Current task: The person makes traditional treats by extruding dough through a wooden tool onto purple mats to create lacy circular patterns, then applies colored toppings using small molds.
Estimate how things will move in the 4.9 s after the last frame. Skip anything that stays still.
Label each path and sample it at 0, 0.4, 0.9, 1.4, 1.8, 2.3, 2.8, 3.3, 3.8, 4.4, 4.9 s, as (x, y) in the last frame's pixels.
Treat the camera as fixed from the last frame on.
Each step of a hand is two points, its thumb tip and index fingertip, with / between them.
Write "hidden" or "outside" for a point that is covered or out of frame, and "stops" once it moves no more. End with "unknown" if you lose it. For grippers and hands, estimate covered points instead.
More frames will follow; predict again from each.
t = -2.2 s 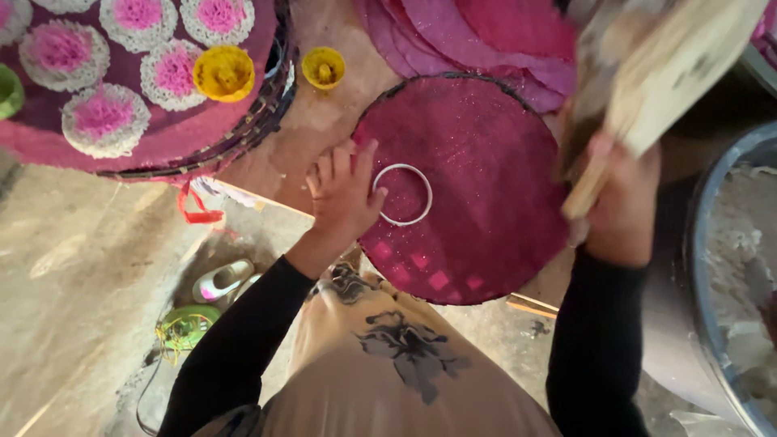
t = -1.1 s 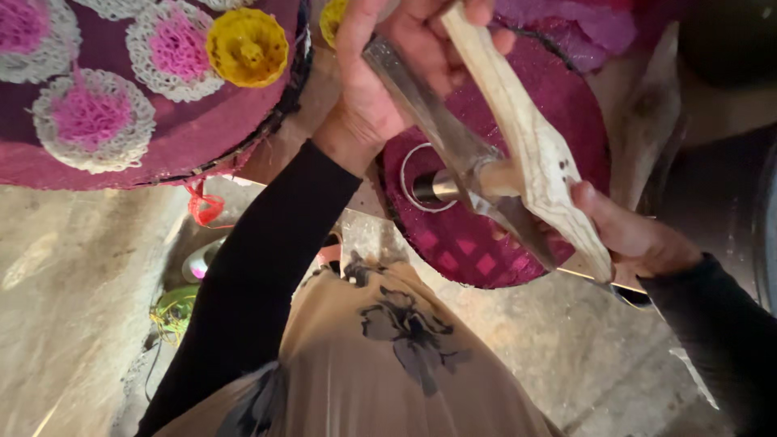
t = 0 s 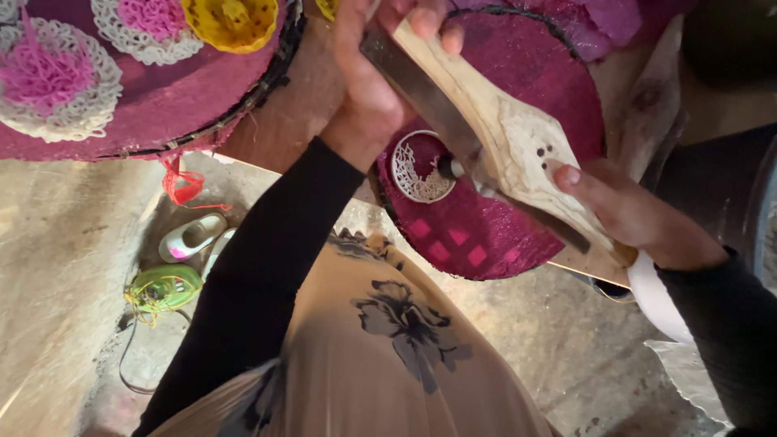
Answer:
light wooden plunger with crossbar handle: (520, 152) (472, 135) (535, 135) (455, 46) (431, 67) (538, 149) (552, 194) (514, 189) (525, 179) (539, 184) (496, 90)
dark wooden press with metal barrel: (471, 164) (427, 152) (487, 142) (402, 106) (394, 121) (476, 170) (503, 206) (474, 198) (480, 187) (492, 197) (449, 138)
white ring mold: (424, 166) (424, 166) (424, 166) (426, 164) (454, 167) (463, 208) (463, 208) (463, 208) (463, 208) (463, 208) (455, 204)
left hand: outside/(399, 10) outside/(329, 11) (372, 13)/(451, 20) (467, 121)/(463, 74) (446, 132)/(433, 85) (500, 186)/(486, 163) outside/(471, 52) (390, 20)/(405, 67) (390, 32)/(397, 76) (423, 77)/(442, 89) (511, 151)/(512, 114)
right hand: (552, 165)/(531, 187) (507, 155)/(507, 189) (566, 170)/(532, 178) (414, 197)/(440, 129) (433, 198)/(455, 131) (623, 229)/(554, 211) (585, 226)/(528, 243) (548, 216)/(519, 250) (549, 208)/(564, 249) (574, 208)/(580, 257) (444, 243)/(475, 158)

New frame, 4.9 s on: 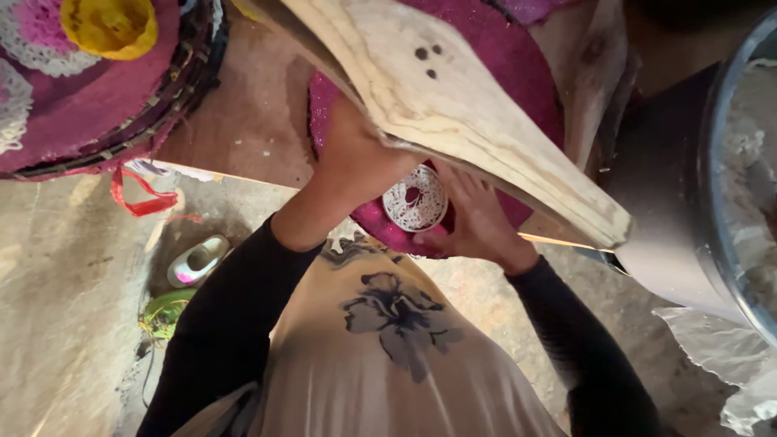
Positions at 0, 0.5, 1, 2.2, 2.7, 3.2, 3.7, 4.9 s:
light wooden plunger with crossbar handle: (419, 83) (383, 78) (343, 67) (163, 191) (334, 188) (555, 234) (682, 255) (710, 143)
dark wooden press with metal barrel: (382, 136) (348, 132) (318, 129) (369, 199) (488, 222) (491, 154) (570, 179) (595, 340)
white ring mold: (415, 199) (468, 190) (383, 161) stops
round woven tray with purple mat: (437, 127) (437, 127) (437, 127) (476, 129) (455, 122) stops
long brown spatula: hidden hidden outside outside outside hidden hidden (769, 218)
left hand: (446, 140)/(439, 103) (424, 132)/(398, 81) (404, 122)/(376, 67) (300, 142)/(274, 98) (397, 208)/(391, 162) (593, 268)/(632, 234) (475, 239)/(507, 215) (642, 259)/(705, 227)
right hand: (414, 240)/(432, 152) (447, 232)/(467, 157) (526, 219)/(543, 199) (457, 271)/(439, 255) (387, 262)/(381, 252) outside/(739, 155) (682, 204)/(754, 111) outside

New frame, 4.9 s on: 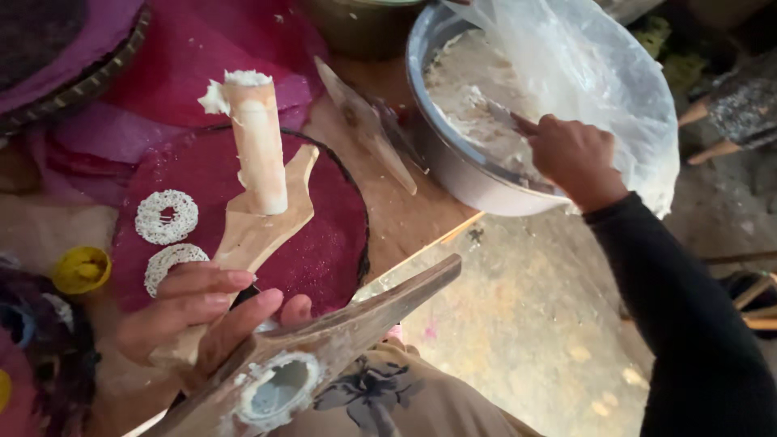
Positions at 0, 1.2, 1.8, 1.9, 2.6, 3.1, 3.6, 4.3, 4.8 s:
light wooden plunger with crossbar handle: (265, 206) (199, 135) (77, 107) (19, 88) (7, 105) (77, 103) (185, 226) (407, 183) (318, 237)
dark wooden press with metal barrel: (279, 386) (300, 238) (263, 197) (225, 170) (243, 198) (252, 129) outside (142, 294) (217, 340)
long brown spatula: (520, 124) (549, 163) (339, 224) (362, 219) (411, 199) (422, 212) (571, 124) (488, 170) (488, 170)
left hand: (323, 283)/(281, 267) (289, 191)/(233, 172) (255, 123)/(194, 143) (221, 118)/(150, 133) (228, 110)/(158, 131) (255, 114)/(222, 122) outside (108, 269)/(69, 253) (249, 355)/(214, 326)
right hand: (543, 127)/(555, 130) (583, 183)/(574, 144) (430, 243)/(395, 215) (468, 261)/(435, 226) (476, 227)/(467, 194) (499, 227)/(479, 204) (526, 122)/(536, 123) (412, 212)/(386, 109) (340, 346)/(306, 197)

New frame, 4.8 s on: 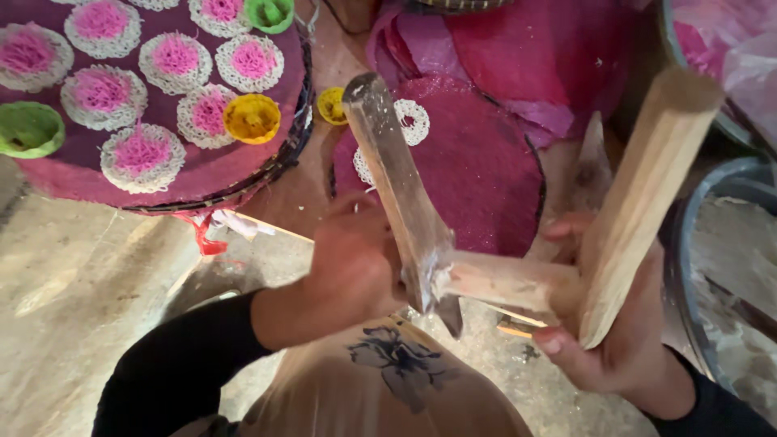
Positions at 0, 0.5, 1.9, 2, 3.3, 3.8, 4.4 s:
light wooden plunger with crossbar handle: (601, 249) (489, 219) (328, 215) (333, 211) (344, 142) (339, 146) (326, 148)
dark wooden press with metal barrel: (422, 249) (415, 240) (305, 252) (314, 250) (309, 189) (298, 199) (290, 201)
white ring mold: (414, 223) (414, 223) (414, 223) (414, 223) (414, 223) (379, 230) (342, 236)
left hand: (425, 278)/(436, 238) (429, 250)/(425, 218) (122, 219)/(154, 224) (130, 221)/(161, 226) (338, 199)/(292, 141) (330, 188)/(308, 160) (333, 188)/(305, 152)
right hand: (532, 333)/(613, 217) (527, 289)/(484, 244) (389, 199)/(397, 229) (399, 196)/(410, 225) (407, 104)/(396, 146) (338, 253)/(335, 241) (347, 253)/(347, 208)

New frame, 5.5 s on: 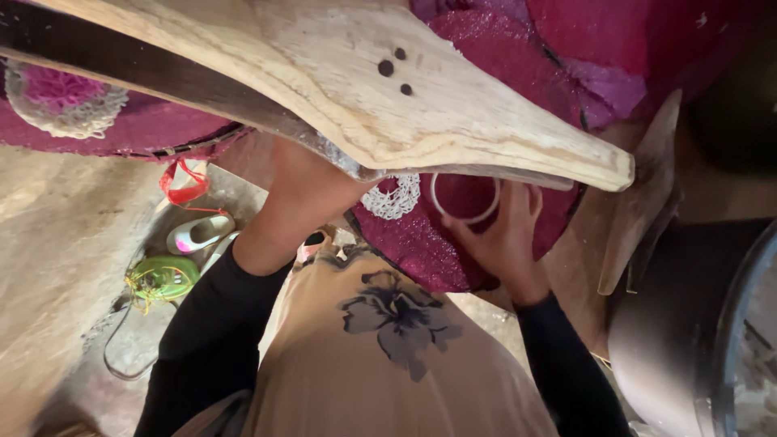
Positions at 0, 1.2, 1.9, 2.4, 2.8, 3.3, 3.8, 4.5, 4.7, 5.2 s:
light wooden plunger with crossbar handle: (376, 91) (544, 216) (533, 221) (506, 201) (544, 215) (491, 135) (460, 113) (567, 291) (767, 227) (728, 393)
dark wooden press with metal barrel: (340, 155) (497, 233) (493, 238) (461, 201) (494, 219) (435, 160) (413, 141) (490, 218) (572, 310) (523, 269)
white ring mold: (465, 194) (459, 222) (459, 222) (459, 222) (459, 222) (461, 231) hidden hidden hidden (549, 200)
left hand: (399, 154)/(373, 101) (418, 37)/(436, 79) (411, 75)/(413, 111) (379, 49)/(383, 90) (390, 76)/(468, 86) (506, 194)/(500, 129) (486, 175)/(472, 110) (555, 243)/(585, 219) (593, 210)/(627, 193) (508, 309)/(536, 270)
right hand: (445, 226)/(499, 165) (585, 254)/(528, 271) (570, 248)/(566, 301) (534, 236)/(562, 283) (589, 247)/(583, 296) (446, 267)/(493, 197) (473, 205)/(475, 170) outside outside (687, 348)/(671, 345)

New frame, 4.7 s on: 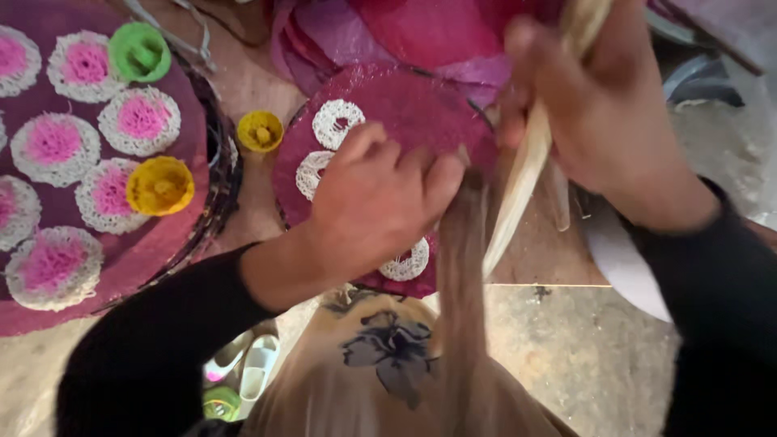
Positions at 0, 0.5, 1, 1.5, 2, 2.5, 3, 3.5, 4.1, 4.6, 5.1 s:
light wooden plunger with crossbar handle: (534, 152) (667, 281) (523, 162) (485, 113) (468, 97) (455, 91) (461, 93) (460, 93) (453, 90) (434, 91) (441, 92)
dark wooden press with metal barrel: (461, 279) (421, 263) (439, 287) (500, 256) (490, 235) (478, 235) (473, 250) (472, 255) (469, 239) (451, 223) (450, 231)
left hand: (438, 195)/(448, 172) (422, 301)/(435, 258) (503, 287)/(521, 238) (517, 203)/(506, 193) (511, 175)/(496, 168) (488, 173)/(485, 176) (486, 182)/(471, 179) (485, 181)/(471, 182) (479, 174)/(437, 155) (454, 161)/(409, 132) (439, 179)/(418, 138)
right hand: (541, 60)/(545, 35) (615, 259)/(606, 262) (611, 145)/(590, 151) (592, 225)/(576, 155) (578, 232)/(596, 193) (552, 223)/(533, 209) (538, 228)/(525, 221) (527, 237)/(518, 228) (498, 262)/(514, 257) (689, 204)/(708, 183) outside

